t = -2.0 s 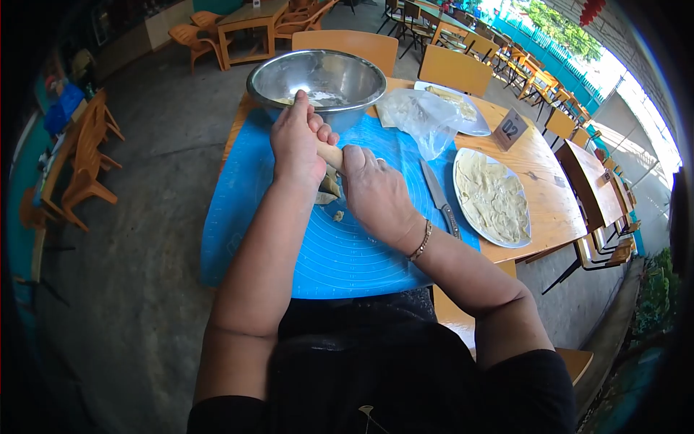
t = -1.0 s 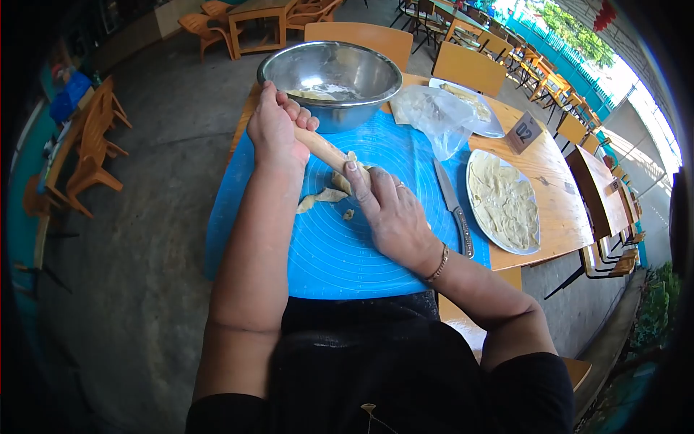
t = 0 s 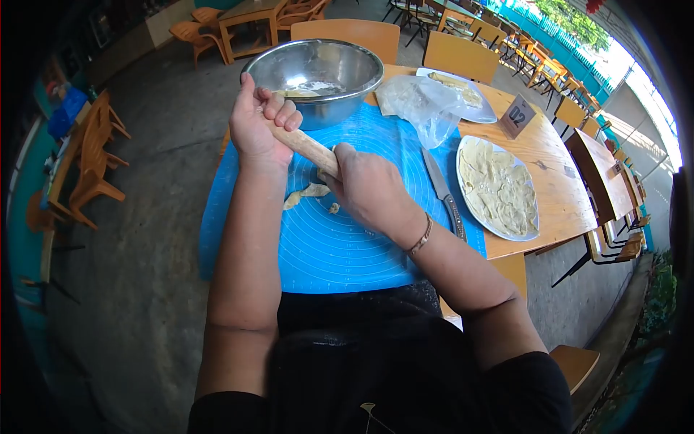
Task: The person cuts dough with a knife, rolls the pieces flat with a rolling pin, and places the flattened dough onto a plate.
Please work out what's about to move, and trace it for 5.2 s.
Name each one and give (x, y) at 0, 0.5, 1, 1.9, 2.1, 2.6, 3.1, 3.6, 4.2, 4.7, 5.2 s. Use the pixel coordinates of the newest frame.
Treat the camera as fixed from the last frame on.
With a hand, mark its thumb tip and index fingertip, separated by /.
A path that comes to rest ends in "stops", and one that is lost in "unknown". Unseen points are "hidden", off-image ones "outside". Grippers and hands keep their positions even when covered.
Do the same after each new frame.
wooden rolling pin: (331, 164) (335, 147) (432, 132) (438, 182) (422, 206) (424, 210) (400, 221) (403, 238) (398, 231) (398, 247) (397, 255)
small dough piece: (335, 207) (335, 207) (335, 207) (358, 201) hidden hidden hidden (356, 232) stops
left hand: (244, 71)/(263, 92) (212, 63)/(228, 83) (415, 181)/(403, 183) (364, 209)/(358, 204) (375, 232)/(374, 223) (383, 238)/(386, 221) (369, 227)/(372, 222) (363, 207)/(356, 178) (366, 223)/(344, 188) (359, 260)/(345, 209) (359, 245)/(349, 216)
right hand: (327, 173)/(343, 165) (398, 175)/(389, 182) (442, 72)/(426, 88) (418, 176)/(423, 171) (409, 203)/(407, 187) (410, 208)/(413, 199) (384, 223)/(384, 204) (393, 241)/(388, 211) (374, 233)/(377, 199) (371, 269)/(381, 213) (379, 278)/(382, 225)

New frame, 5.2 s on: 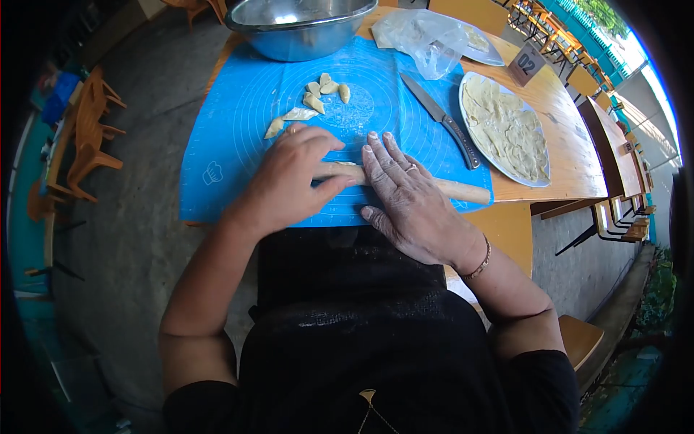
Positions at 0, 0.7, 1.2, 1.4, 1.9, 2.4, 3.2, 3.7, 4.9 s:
wooden rolling pin: (390, 181) (396, 165) (400, 157) (398, 159) (398, 161) (398, 163) (401, 166) (402, 166) (398, 159)
small dough piece: (345, 164) (348, 157) (352, 151) (352, 151) hidden hidden hidden (344, 166) (344, 166)
left hand: (346, 170)/(335, 137) (354, 142)/(340, 138) (346, 140)/(340, 137) (344, 159)/(355, 133) (347, 160)/(347, 151) (353, 183)/(359, 133) (347, 213)/(343, 163) (348, 204)/(344, 167) (347, 151)/(314, 160)
right hand: (369, 209)/(372, 146) (361, 178)/(374, 120) (364, 167)/(378, 103) (363, 176)/(376, 103) (358, 182)/(374, 108) (362, 182)/(375, 109) (357, 195)/(372, 117) unknown

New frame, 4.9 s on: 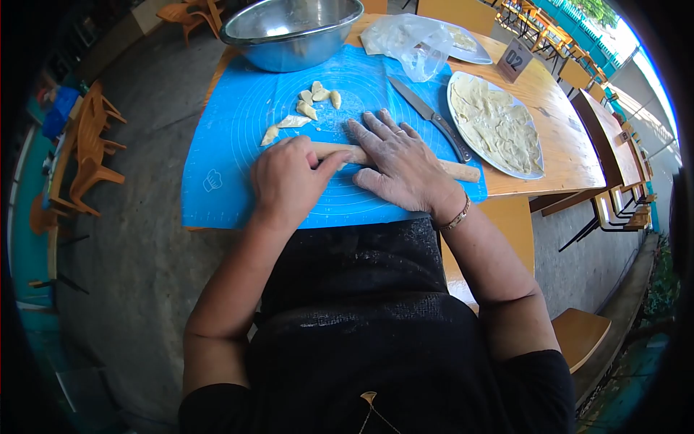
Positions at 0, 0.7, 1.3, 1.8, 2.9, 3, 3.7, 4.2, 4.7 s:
wooden rolling pin: (388, 158) (386, 159) (387, 171) (390, 177) (386, 206) (393, 192) (392, 174) (353, 191) (356, 176)
small dough piece: (336, 167) (336, 167) (333, 171) (343, 159) (329, 153) (332, 141) (304, 189) stops
left hand: (339, 153)/(308, 164) (321, 166)/(299, 165) (334, 149)/(325, 148) (343, 154)/(329, 156) (332, 136)/(330, 140) (334, 135)/(334, 136) (299, 188)/(255, 169) (283, 205)/(278, 174) (287, 186)/(277, 154)
right hand: (353, 172)/(358, 118) (352, 173)/(358, 117) (352, 203)/(367, 127) (353, 216)/(367, 140) (381, 212)/(359, 191) (396, 202)/(377, 174) (380, 174)/(363, 145) (350, 200)/(324, 176) (332, 171)/(329, 145)

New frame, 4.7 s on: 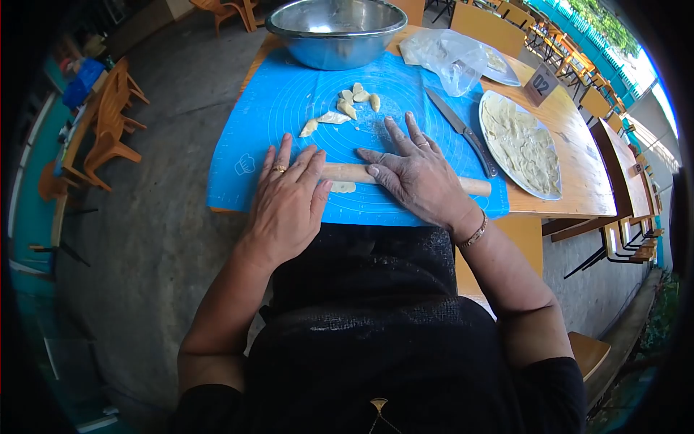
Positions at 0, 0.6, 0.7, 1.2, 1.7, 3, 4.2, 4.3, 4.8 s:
wooden rolling pin: (393, 177) (391, 165) (394, 156) (382, 149) (370, 173) (430, 85) (481, 159) (478, 160) (473, 170)
small dough piece: (342, 186) (342, 186) (342, 186) (342, 186) (342, 186) (346, 164) (365, 109) (401, 96) (570, 132)
left hand: (326, 178)/(318, 146) (325, 151)/(328, 129) (328, 158)/(334, 137) (320, 164)/(323, 145) (298, 195)/(303, 173) (355, 180)/(348, 179) (351, 75)/(355, 83) (395, 52)/(398, 61) (584, 118)/(571, 117)
right hand: (371, 170)/(368, 145) (377, 162)/(395, 147) (387, 159)/(395, 142) (410, 158)/(397, 132) (378, 167)/(375, 141) (427, 102)/(434, 98) (482, 152)/(474, 168) stops

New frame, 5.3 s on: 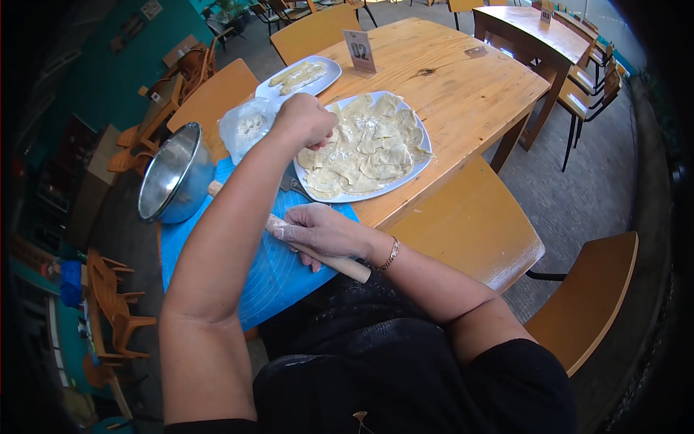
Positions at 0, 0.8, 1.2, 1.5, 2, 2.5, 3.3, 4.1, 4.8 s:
wooden rolling pin: (288, 232) (271, 224) (264, 225) (267, 228) (243, 255) (263, 203) (229, 242) (233, 215) (236, 204)
kitchen knife with dark handle: (295, 186) (295, 186) (295, 186) (295, 186) (295, 186) (286, 185) (272, 183) (264, 204) (264, 285)
elongated dough piece: (198, 275) (198, 275) (192, 281) (226, 263) (233, 277) (249, 262) (228, 294) (231, 287) (235, 286)
left hand: (332, 121)/(328, 129) (201, 271)/(192, 254) (196, 283)/(191, 282) (235, 262)/(228, 268) (178, 270)/(177, 283) (251, 262)/(243, 257) (225, 298)/(223, 292) (216, 287)/(215, 282) (231, 284)/(228, 277)
right hand: (274, 228)/(290, 240) (279, 223)/(287, 235) (276, 223)/(285, 233) (274, 224)/(280, 234) (253, 261)/(258, 244) (261, 190)/(261, 173) (272, 193)/(270, 183) (260, 224)/(269, 208) (263, 289)/(265, 285)

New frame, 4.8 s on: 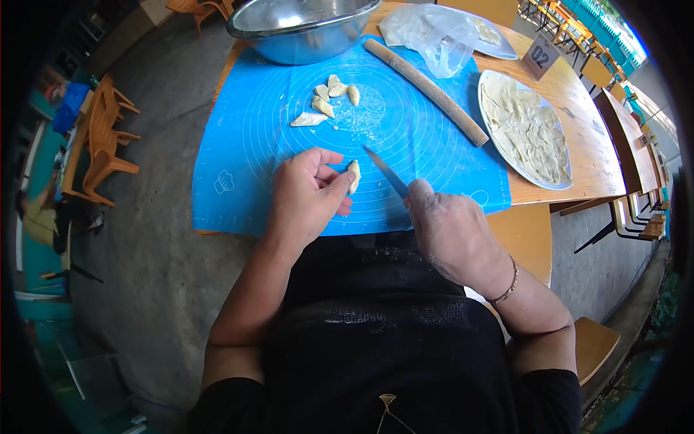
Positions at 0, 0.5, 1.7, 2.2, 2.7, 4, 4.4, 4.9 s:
kitchen knife with dark handle: (407, 195) (403, 206) (389, 199) (386, 193) (436, 198) (407, 158) (474, 96) hidden
elongated dough piece: (354, 176) (355, 178) (357, 177) (357, 175) (339, 191) hidden (274, 157) (274, 157)
left hand: (353, 170)/(343, 159) (355, 177)/(344, 169) (359, 173)/(351, 176) (357, 173)/(346, 175) (338, 176)/(333, 178) (279, 160)/(276, 157) (342, 178)/(338, 166) (395, 140)/(381, 132)
right hand: (413, 202)/(419, 199) (410, 216)/(418, 212) (404, 208)/(408, 210) (400, 202)/(403, 197) (443, 206)/(449, 204) (421, 173)/(412, 156) (479, 105)/(475, 82) (420, 90)/(421, 83)

